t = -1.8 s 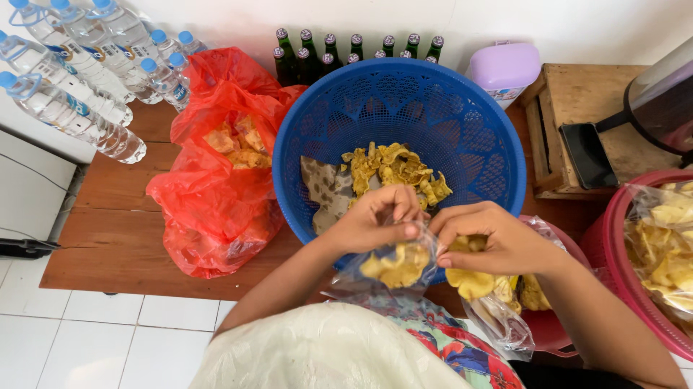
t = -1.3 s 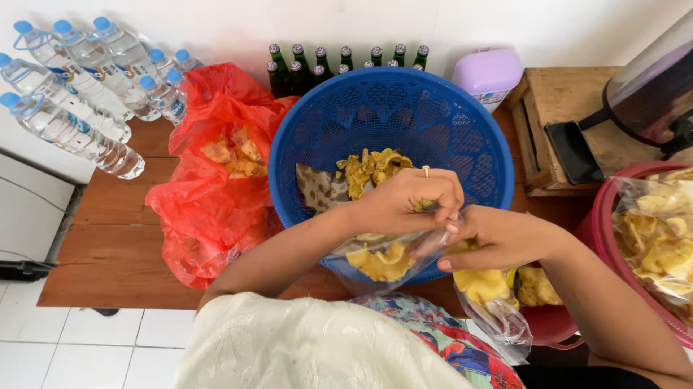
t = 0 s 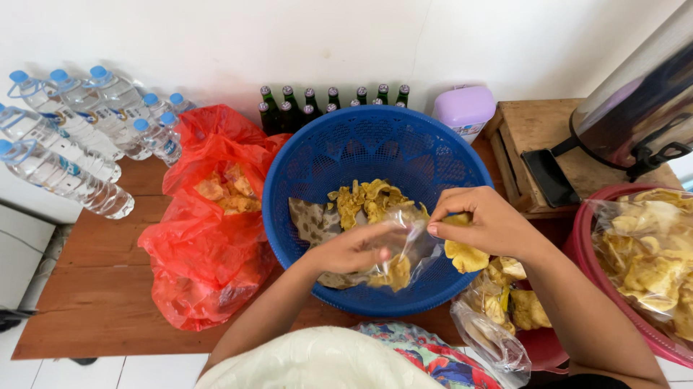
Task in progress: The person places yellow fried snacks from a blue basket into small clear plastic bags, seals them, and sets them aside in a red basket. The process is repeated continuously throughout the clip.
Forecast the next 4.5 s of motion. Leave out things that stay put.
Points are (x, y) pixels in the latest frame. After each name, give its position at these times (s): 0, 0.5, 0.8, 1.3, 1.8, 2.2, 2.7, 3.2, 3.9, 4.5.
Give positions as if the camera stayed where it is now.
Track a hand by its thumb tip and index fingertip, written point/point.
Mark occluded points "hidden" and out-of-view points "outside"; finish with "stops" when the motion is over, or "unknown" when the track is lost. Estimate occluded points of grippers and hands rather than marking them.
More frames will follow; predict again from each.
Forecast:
small clear plastic bag: (403, 249) (402, 255) (406, 256) (405, 257) (409, 251) (390, 244) (384, 244) (396, 267) (379, 288) (368, 278)
large yellow fried chip: (466, 249) (453, 216) (441, 207) (438, 227) (420, 226) (395, 242) (393, 229) (399, 253) (380, 273) (370, 258)
left hand: (391, 254)/(412, 230) (397, 243)/(399, 242) (402, 251)/(401, 248) (406, 239)/(410, 245) (394, 220)/(412, 233) (390, 200)/(410, 193) (365, 270)/(378, 231) (385, 301)/(395, 254) (371, 260)/(393, 262) (377, 238)/(378, 248)
right hand: (433, 228)/(434, 228) (451, 193)/(437, 184) (448, 197)/(432, 166) (428, 220)/(423, 196) (432, 215)/(408, 196) (419, 235)/(400, 220) (422, 227)/(408, 217) (413, 247)/(413, 240) (393, 264)/(399, 261) (408, 271)/(384, 268)

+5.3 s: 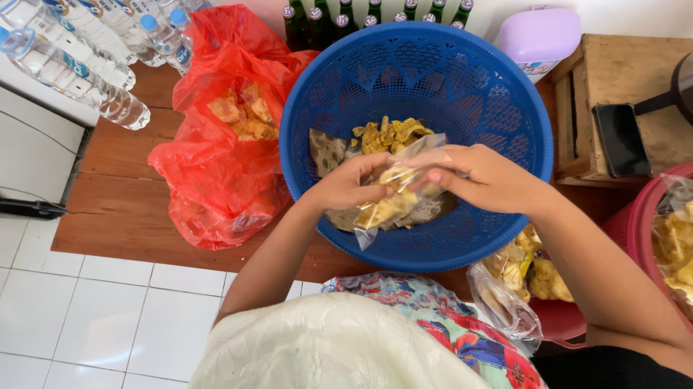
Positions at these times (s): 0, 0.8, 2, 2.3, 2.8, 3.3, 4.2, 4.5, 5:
small clear plastic bag: (395, 192) (360, 163) (321, 119) (323, 123) (324, 130) (367, 146) (421, 178) (420, 194) (422, 174)
large yellow fried chip: (398, 182) (356, 175) (321, 132) (321, 134) (323, 142) (356, 152) hidden hidden hidden
folded yellow fried chip: hidden hidden (419, 141) (401, 134) (394, 141) (436, 101) (435, 173) (426, 193) (430, 164)
left hand: (396, 194)/(407, 177) (355, 197)/(371, 170) (307, 130)/(315, 116) (314, 135)/(316, 119) (314, 140)/(319, 128) (356, 157)/(357, 133) (403, 193)/(408, 159) (410, 203)/(414, 170) (418, 165)/(417, 159)
right hand: (429, 178)/(400, 164) (387, 154)/(376, 154) (441, 147)/(447, 144) (409, 129)/(406, 120) (401, 142)/(402, 133) (449, 100)/(439, 73) (450, 154)/(427, 143) (437, 176)/(423, 169) (452, 147)/(449, 141)

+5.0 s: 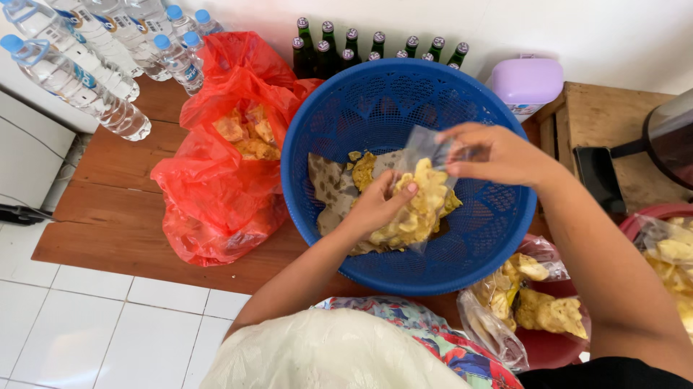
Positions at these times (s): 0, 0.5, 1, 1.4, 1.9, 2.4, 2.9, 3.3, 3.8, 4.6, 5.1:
small clear plastic bag: (419, 194) (431, 218) (395, 190) (365, 196) (333, 173) (339, 170) (333, 165) (333, 165) (361, 182) (362, 181) (360, 174)
folded yellow fried chip: (426, 186) (437, 210) (397, 179) (359, 188) (332, 183) (336, 176) (331, 171) (332, 171) (356, 186) hidden hidden
small yellow fried chip: hidden hidden hidden hidden hidden hidden hidden (386, 214) (373, 148) stops
left hand: (416, 187)/(414, 180) (434, 184)/(435, 179) (391, 200)/(396, 166) (368, 210)/(369, 167) (340, 194)/(334, 162) (339, 184)/(335, 161) (333, 177)/(330, 157) (334, 177)/(331, 157) (358, 199)/(353, 167) (365, 201)/(359, 174) (363, 196)/(352, 170)
right hand: (448, 171)/(445, 165) (455, 183)/(454, 165) (417, 180)/(423, 163) (368, 187)/(359, 175) (384, 228)/(379, 218) (399, 216)/(388, 200) (385, 226)/(379, 213) (386, 214)/(389, 210) (381, 146)/(382, 138) (373, 143)/(374, 137) (376, 143)/(377, 134)

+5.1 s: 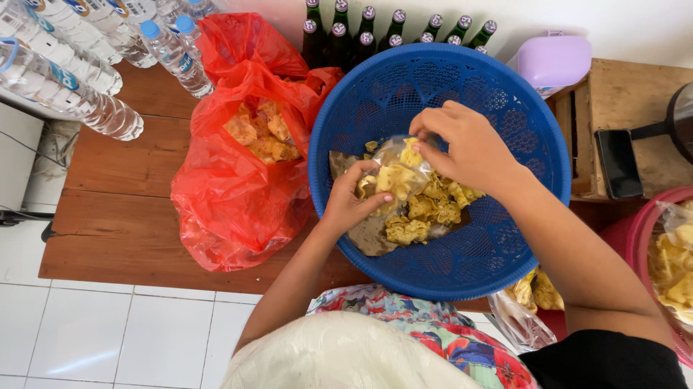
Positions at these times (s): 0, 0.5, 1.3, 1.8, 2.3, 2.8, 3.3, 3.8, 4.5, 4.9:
small clear plastic bag: (393, 176) (390, 175) (386, 184) (388, 177) (361, 155) (364, 153) (366, 149) (366, 149) (367, 157) (394, 185)
crinkled yellow fried chip: hidden hidden hidden hidden hidden hidden hidden hidden (419, 190) (470, 140)
left hand: (392, 197)/(379, 168) (390, 192)/(377, 166) (382, 186)/(379, 166) (384, 185)/(377, 165) (351, 169)/(348, 156) (354, 168)/(351, 157) (355, 164)/(351, 154) (355, 163)/(351, 153) (355, 169)/(353, 158) (381, 187)/(384, 170)
right hand: (418, 146)/(419, 137) (412, 167)/(416, 156) (403, 187)/(399, 177) (397, 186)/(404, 177) (420, 248)/(391, 227) (447, 163)/(452, 152) (385, 228)/(376, 214) (437, 207)/(426, 202) (428, 195)/(426, 186) (488, 145)/(488, 123)

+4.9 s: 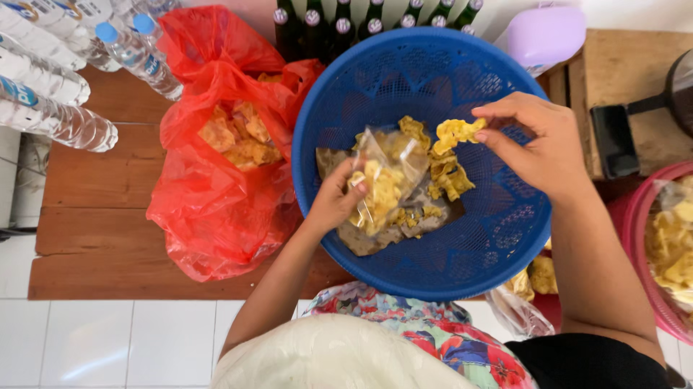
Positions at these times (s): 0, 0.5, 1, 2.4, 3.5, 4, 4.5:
small clear plastic bag: (381, 182) (420, 194) (421, 193) (682, 252) (681, 244) stops
small clear plastic bag: hidden hidden hidden hidden hidden (550, 314) (608, 350)
crinkled yellow fried chip: (457, 133) (446, 178) hidden hidden hidden hidden hidden
clear pack of plastic bags: (518, 311) (518, 311) (518, 311) (518, 311) (518, 294) (515, 298) (503, 292)
filled clear snack bag: (544, 274) (544, 274) (544, 274) (544, 274) (605, 280) (600, 283) (576, 277)
left hand: (368, 184)/(371, 165) (410, 208)/(407, 183) (421, 210)/(417, 184) (539, 311)/(542, 308) (537, 313)/(531, 312) (537, 331)/(543, 324) (614, 326)/(610, 317)
right hand: (477, 137)/(475, 114) (466, 182)/(458, 169) (460, 203)/(452, 194) (676, 314)/(682, 323) (651, 294)/outside (672, 306)/outside outside

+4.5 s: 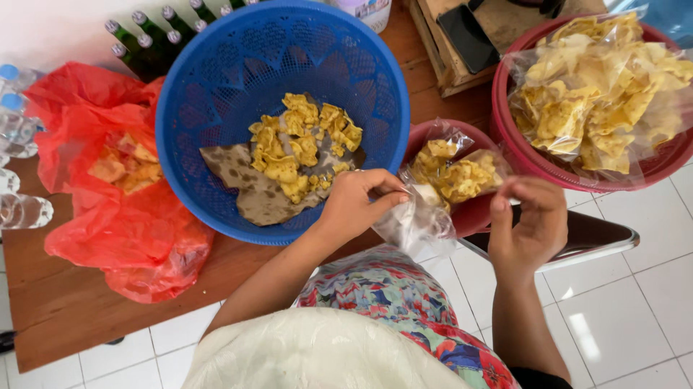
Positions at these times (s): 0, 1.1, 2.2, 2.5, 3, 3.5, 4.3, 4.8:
small clear plastic bag: (409, 221) (270, 207) (242, 178) (239, 180) (234, 159) (193, 185) (172, 231) (134, 176)
left hand: (403, 198)/(401, 192) (278, 208)/(285, 200) (261, 190)/(265, 182) (258, 193)/(263, 183) (222, 174)/(232, 165) (195, 173)/(191, 167) (171, 203)/(167, 192) (163, 208)/(156, 156)
right hand: (494, 196)/(513, 190) (281, 215)/(281, 209) (260, 196)/(261, 192) (258, 195)/(261, 194) (261, 142)/(268, 137) (222, 194)/(206, 165) (207, 245)/(213, 231) (140, 179)/(137, 164)

